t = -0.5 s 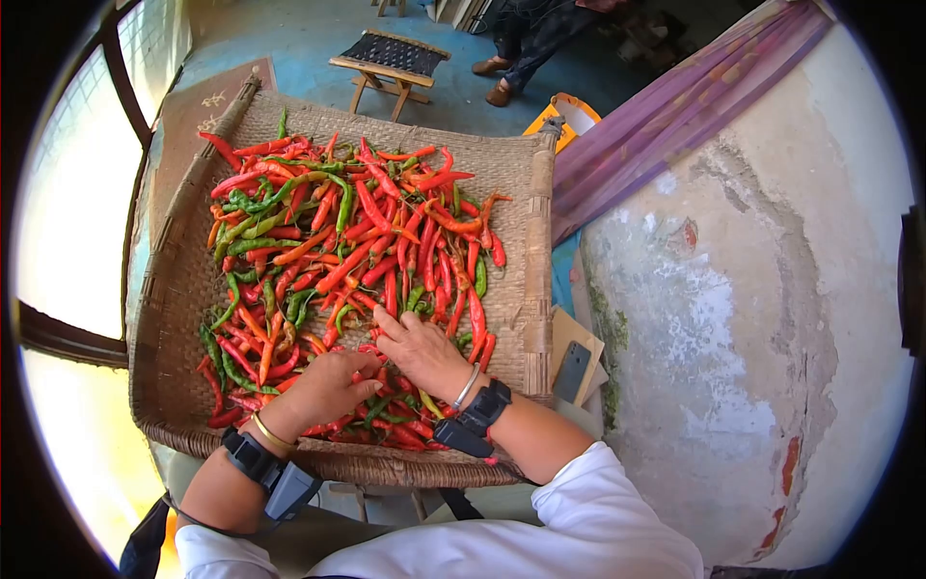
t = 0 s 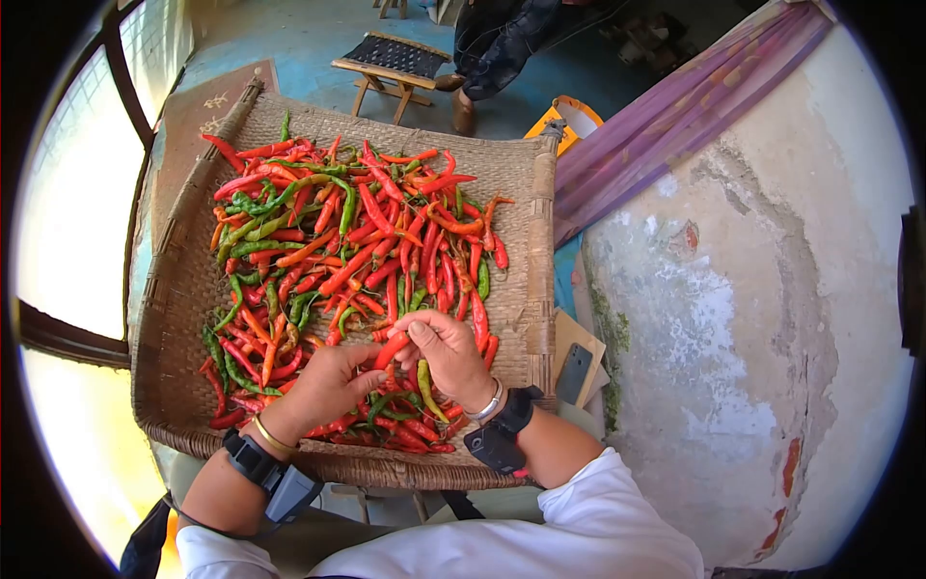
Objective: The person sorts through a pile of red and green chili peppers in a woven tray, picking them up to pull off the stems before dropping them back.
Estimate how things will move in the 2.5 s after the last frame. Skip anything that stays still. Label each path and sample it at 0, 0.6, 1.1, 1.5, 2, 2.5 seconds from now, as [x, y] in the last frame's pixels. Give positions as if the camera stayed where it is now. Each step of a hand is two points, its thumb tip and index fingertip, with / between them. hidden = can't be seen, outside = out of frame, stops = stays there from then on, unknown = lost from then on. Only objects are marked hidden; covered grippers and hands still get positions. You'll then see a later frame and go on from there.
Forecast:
long red chili pepper: [392, 347] [440, 277] [483, 204] stops
left hand: [384, 380]/[387, 359] [377, 390]/[376, 374] [359, 405]/[363, 384] [357, 416]/[357, 405] [379, 407]/[363, 393] [373, 379]/[374, 367]
right hand: [411, 326]/[397, 326] [448, 279]/[438, 286] [385, 373]/[375, 363] [385, 415]/[377, 394] [384, 388]/[385, 378] [384, 388]/[385, 387]

